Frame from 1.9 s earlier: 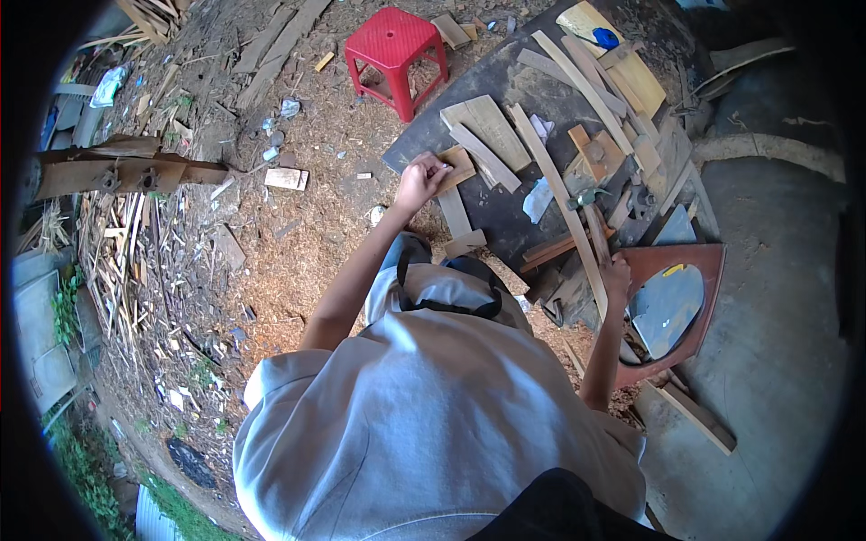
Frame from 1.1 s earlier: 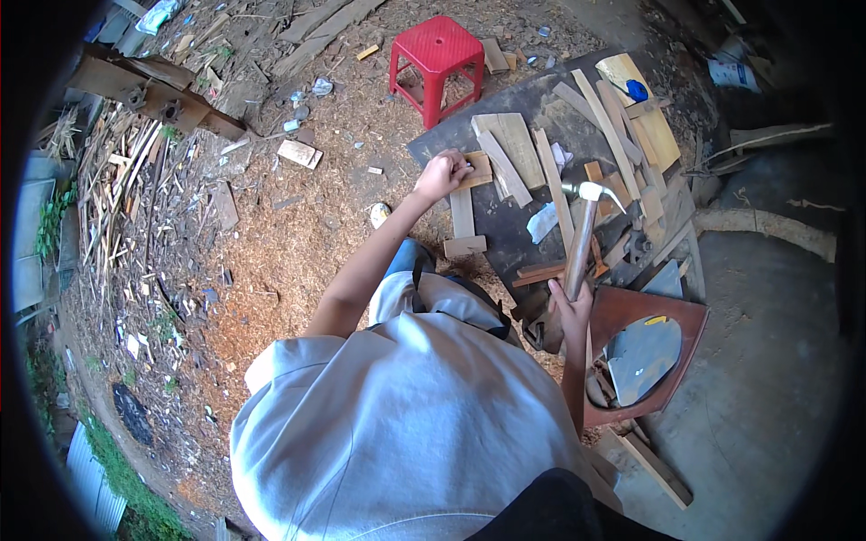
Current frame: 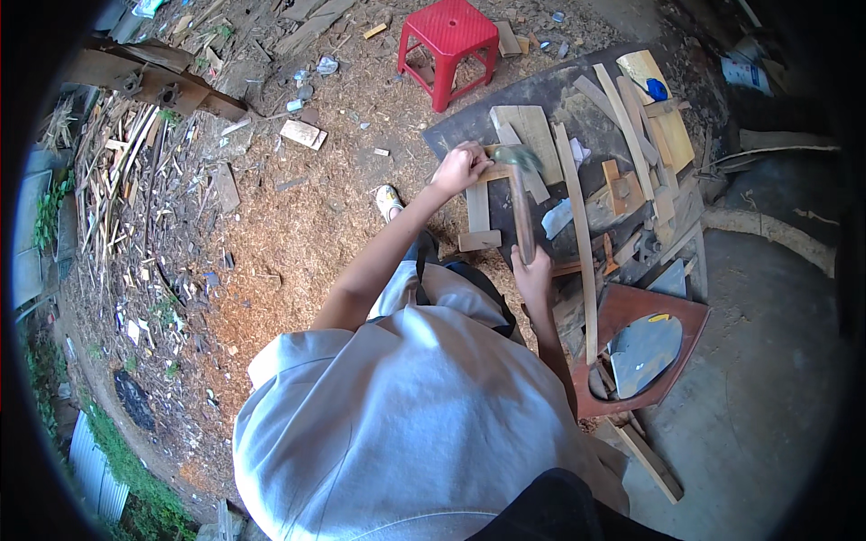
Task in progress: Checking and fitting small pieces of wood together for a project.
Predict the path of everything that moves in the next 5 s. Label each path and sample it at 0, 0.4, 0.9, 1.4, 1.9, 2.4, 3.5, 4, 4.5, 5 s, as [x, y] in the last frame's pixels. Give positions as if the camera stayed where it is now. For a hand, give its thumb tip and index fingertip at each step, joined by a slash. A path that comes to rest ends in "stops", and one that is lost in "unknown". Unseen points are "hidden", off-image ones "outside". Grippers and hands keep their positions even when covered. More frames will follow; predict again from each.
claw hammer with wooden handle: [520, 200] [527, 204] [562, 228] [602, 274] [594, 277] [609, 289] stops
short flat brown wood piece: [495, 172] [496, 172] [485, 176] [485, 173] [525, 223] [544, 283] [579, 307] [581, 297] [578, 294] [576, 309]
joined wood piece with yellow block and crossbar: [478, 207] [478, 207] [478, 207] [478, 207] [478, 207] [478, 207] [475, 187] [479, 171] [495, 187] [495, 187]
short pale grey wood slat: [528, 172] [528, 172] [528, 172] [528, 172] [528, 172] [528, 172] [528, 172] [528, 172] [522, 164] [519, 130]
left hand: [489, 165]/[481, 163] [488, 167]/[479, 166] [488, 162]/[476, 160] [485, 150]/[481, 155] [521, 213]/[535, 210] [538, 277]/[533, 268] [466, 170]/[452, 114] [468, 153]/[447, 106] [504, 158]/[530, 146] [493, 137]/[496, 118]
right hand: [513, 244]/[522, 252] [514, 244]/[519, 255] [546, 269]/[550, 277] [583, 297]/[592, 305] [574, 296]/[586, 304] [544, 302]/[566, 266] [584, 332]/[598, 320] [587, 323]/[601, 311] [584, 320]/[596, 308] [580, 333]/[593, 323]

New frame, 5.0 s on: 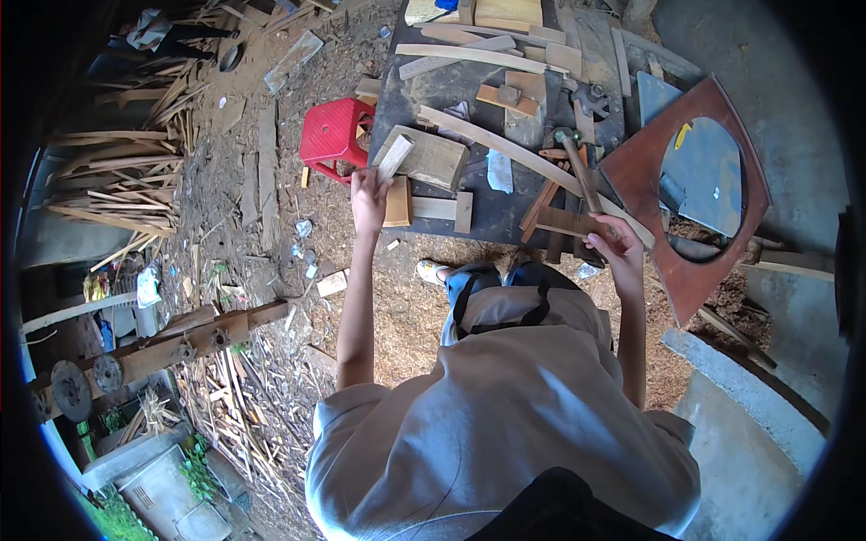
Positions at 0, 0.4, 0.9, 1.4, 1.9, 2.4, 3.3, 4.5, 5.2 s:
short flat brown wood piece: [568, 223] [539, 224] [530, 226] [512, 245] [501, 292] [456, 195] [439, 166] [436, 165] [385, 156]
short pale grey wood slat: [392, 160] [399, 190] [404, 193] [436, 166] [445, 168] [437, 167] [414, 165] [339, 157] [339, 157]
left hand: [390, 181]/[378, 169] [413, 207]/[379, 200] [417, 216]/[381, 200] [433, 191]/[414, 160] [408, 171]/[405, 143] [414, 176]/[417, 170] [422, 202]/[421, 192] [443, 181]/[445, 155] [363, 142]/[407, 156]
right hand: [593, 237]/[597, 217] [568, 231]/[568, 212] [561, 235]/[562, 214] [535, 263]/[545, 245] [506, 318]/[523, 308] [471, 216]/[481, 201] [447, 185]/[456, 174] [439, 168]/[440, 161] [477, 221]/[482, 214]

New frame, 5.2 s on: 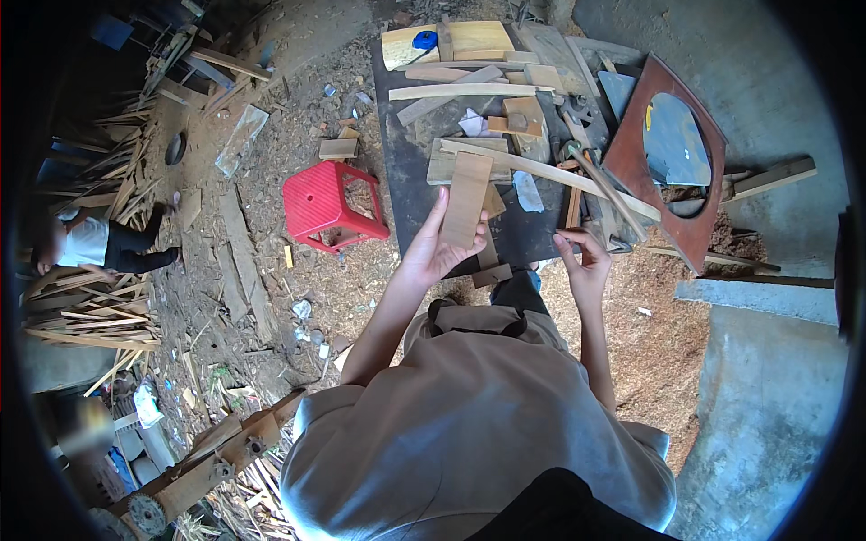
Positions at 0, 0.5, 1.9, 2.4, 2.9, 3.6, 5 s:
short flat brown wood piece: [465, 199] [483, 216] [479, 205] stops
small metal nail: [558, 237] [553, 237] [547, 244] [521, 221] [527, 207] [548, 237] [530, 246]
left hand: [435, 189]/[475, 197] [482, 233]/[470, 193] [474, 217]/[473, 187] [476, 211]/[472, 181] [424, 219]/[418, 205] [453, 199]/[447, 192] [451, 212]/[438, 198]
right hand: [556, 242]/[558, 234] [554, 244]/[555, 237] [546, 248]/[546, 243] [525, 226]/[523, 219] [530, 210]/[528, 204] [554, 243]/[548, 233] [535, 249]/[531, 242]

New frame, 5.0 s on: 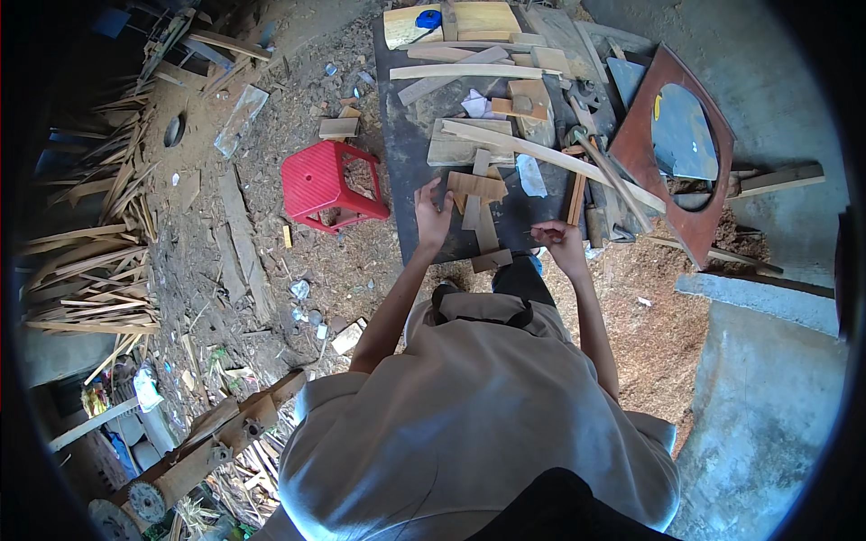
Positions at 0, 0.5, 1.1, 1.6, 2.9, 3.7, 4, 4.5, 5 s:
small metal nail: [532, 231] [519, 220] [480, 177] [479, 180] stops
left hand: [451, 193]/[438, 179] [461, 197]/[449, 172] [476, 210]/[476, 197] [474, 206]/[475, 197] [472, 206]/[475, 196] [469, 195]/[470, 187] [469, 190]/[471, 182] [468, 191]/[467, 182] [477, 187]/[470, 182]
right hand: [537, 234]/[533, 227] [526, 222]/[522, 215] [482, 179]/[482, 174] [481, 182]/[481, 179] [480, 179]/[478, 176] stops

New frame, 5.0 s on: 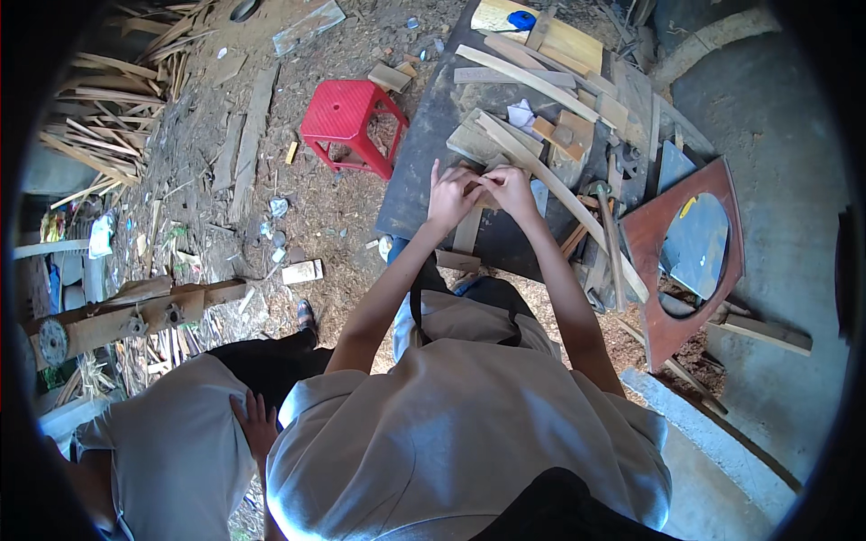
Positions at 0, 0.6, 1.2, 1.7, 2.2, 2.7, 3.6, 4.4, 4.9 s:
claw hammer with wooden handle: [612, 241] [612, 241] [612, 241] [612, 241] [612, 241] [612, 241] [605, 224] [613, 200] [529, 195]
left hand: [481, 188]/[477, 180] [482, 189]/[479, 185] [480, 193]/[480, 186] [458, 192]/[461, 185] [478, 192]/[476, 183] stops
right hand: [481, 181]/[482, 177] [482, 192]/[485, 183] [483, 187]/[484, 183] [480, 181]/[484, 181] [478, 184]/[479, 183] [479, 184]/[481, 184] [595, 262]/[617, 242] [603, 234]/[606, 234] [525, 226]/[541, 233]

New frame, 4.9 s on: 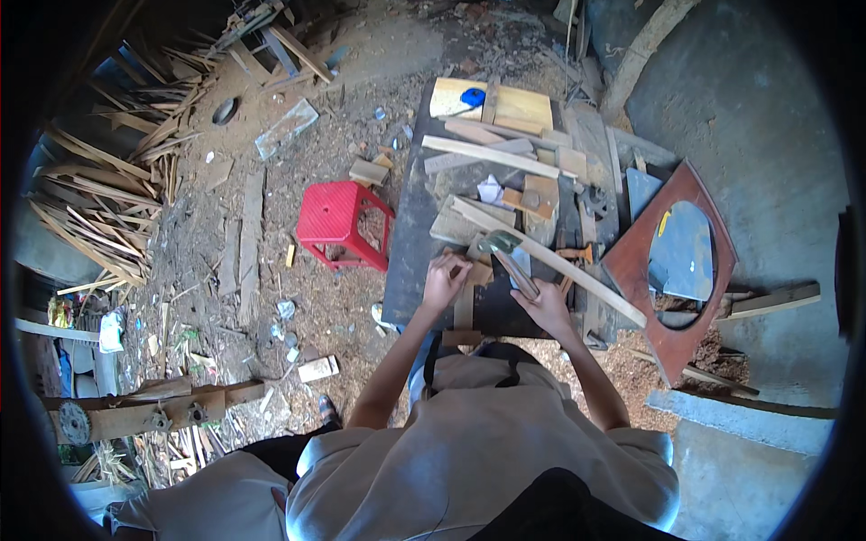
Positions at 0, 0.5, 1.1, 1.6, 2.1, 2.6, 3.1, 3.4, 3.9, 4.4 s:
claw hammer with wooden handle: [509, 265] [501, 273] [502, 276] [501, 276] [496, 277] [498, 281] [502, 278] [496, 285] [550, 273] [575, 279]
short flat brown wood piece: [468, 268] [469, 268] [469, 268] [469, 269] [466, 270] [467, 270] [469, 270] [464, 269] [447, 266] [455, 268]
left hand: [468, 266]/[465, 266] [470, 266]/[464, 266] [472, 267]/[466, 265] [471, 266]/[466, 265] [469, 267]/[463, 266] [469, 270]/[463, 268] [470, 269]/[463, 268] [468, 268]/[463, 267] [447, 255]/[446, 255] [435, 269]/[442, 262]
right hand: [513, 293]/[529, 295] [504, 299]/[519, 300] [502, 303]/[516, 305] [502, 300]/[514, 303] [502, 306]/[513, 306] [505, 307]/[515, 305] [508, 305]/[517, 300] [505, 310]/[514, 305] [554, 297]/[564, 291] [567, 292]/[585, 292]

